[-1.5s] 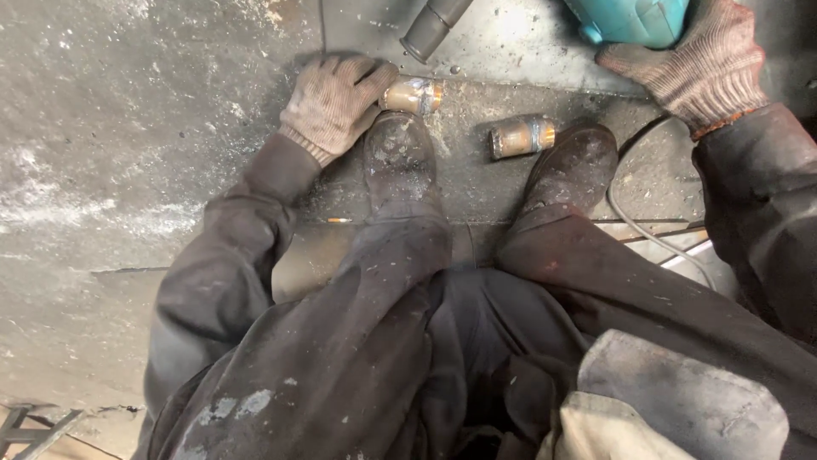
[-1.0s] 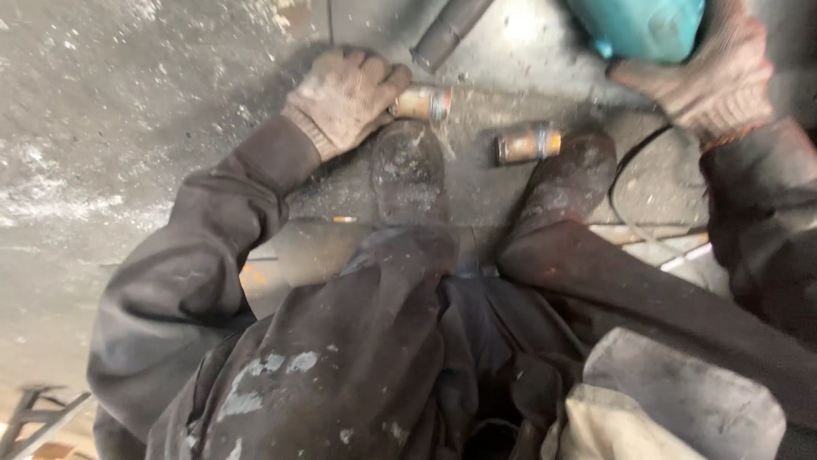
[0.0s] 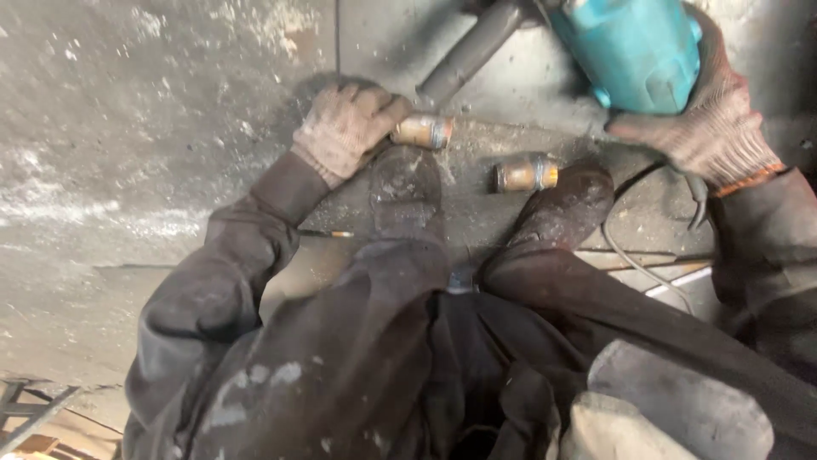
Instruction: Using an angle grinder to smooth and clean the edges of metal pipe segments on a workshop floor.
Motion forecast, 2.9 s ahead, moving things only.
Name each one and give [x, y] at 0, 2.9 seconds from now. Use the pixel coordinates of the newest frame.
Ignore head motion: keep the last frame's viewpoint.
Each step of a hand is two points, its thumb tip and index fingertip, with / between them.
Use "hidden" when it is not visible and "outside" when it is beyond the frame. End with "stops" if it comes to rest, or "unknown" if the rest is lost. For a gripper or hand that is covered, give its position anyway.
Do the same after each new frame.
teal angle grinder: [619, 38] [546, 105]
short welded metal pipe segment: [420, 132] [417, 106]
left hand: [384, 131]/[405, 103] [494, 171]/[478, 153]

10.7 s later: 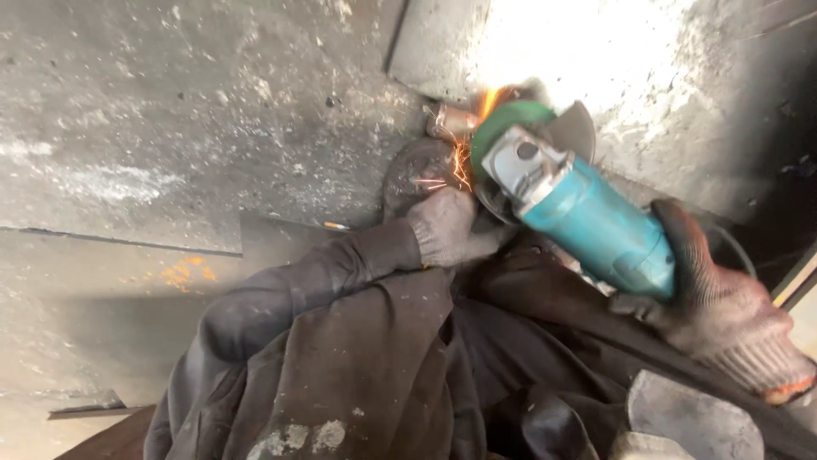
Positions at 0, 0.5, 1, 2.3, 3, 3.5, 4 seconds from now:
teal angle grinder: [574, 204] [574, 200] [567, 203] [588, 189] [586, 196] [584, 190] [580, 180]
left hand: [509, 236]/[456, 228] [510, 235]/[476, 220] [495, 239]/[463, 223] [501, 235]/[456, 227] [502, 237]/[479, 216] [508, 232]/[471, 217] [505, 226]/[492, 205]

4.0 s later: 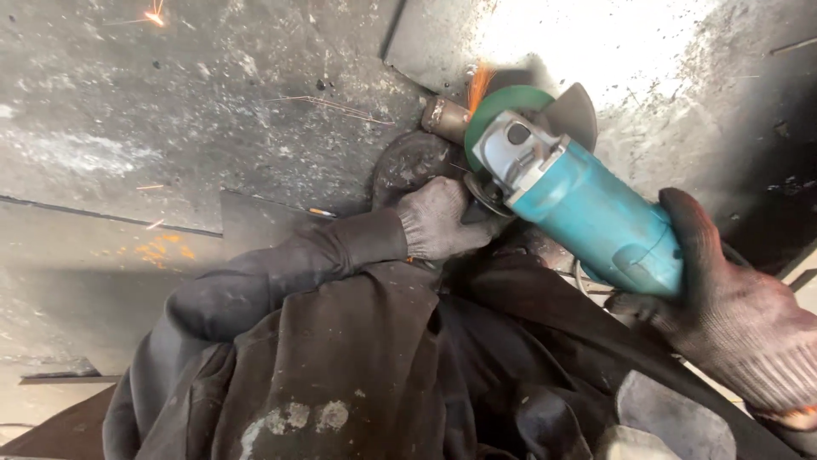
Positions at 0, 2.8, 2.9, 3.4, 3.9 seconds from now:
teal angle grinder: [571, 189] [578, 169] [587, 166] [565, 171] [567, 169]
left hand: [495, 230]/[482, 209] [515, 231]/[496, 222] [524, 221]/[475, 214] [511, 225]/[488, 202] [508, 221]/[469, 205]

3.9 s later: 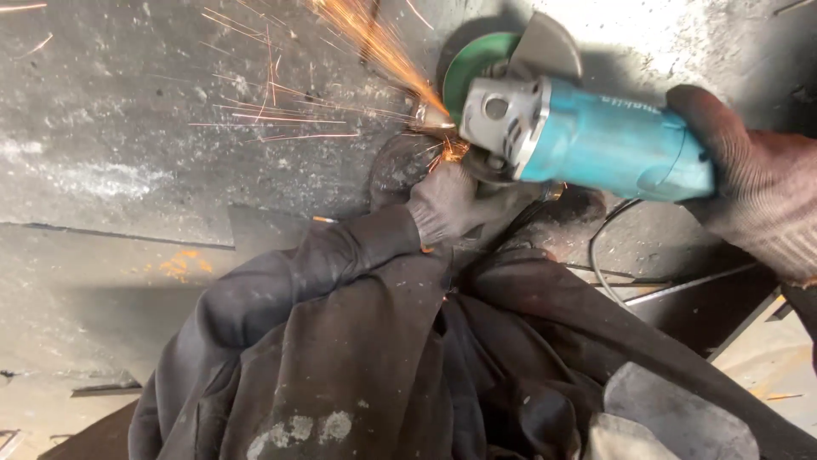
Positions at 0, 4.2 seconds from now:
left hand: [513, 202]/[473, 189] [506, 204]/[506, 184]

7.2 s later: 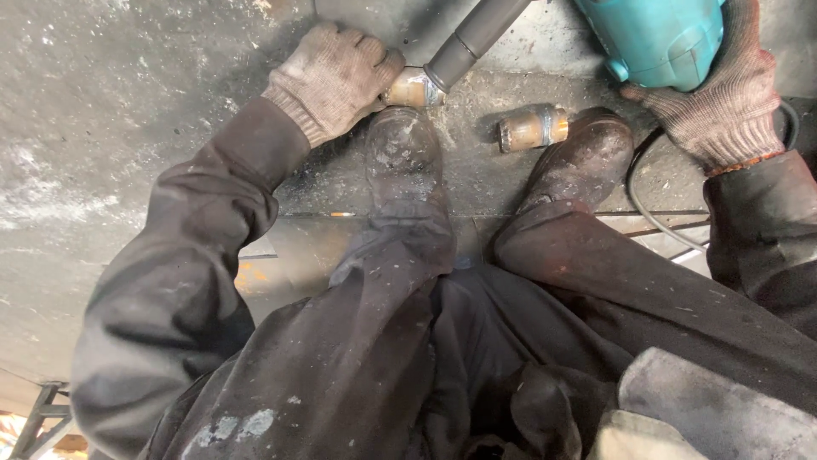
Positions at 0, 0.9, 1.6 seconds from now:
teal angle grinder: hidden [646, 24] outside
short welded metal pipe segment: [412, 88] [410, 107] [393, 90]
left hand: [380, 104]/[394, 57] [365, 96]/[391, 69] [334, 83]/[349, 64]

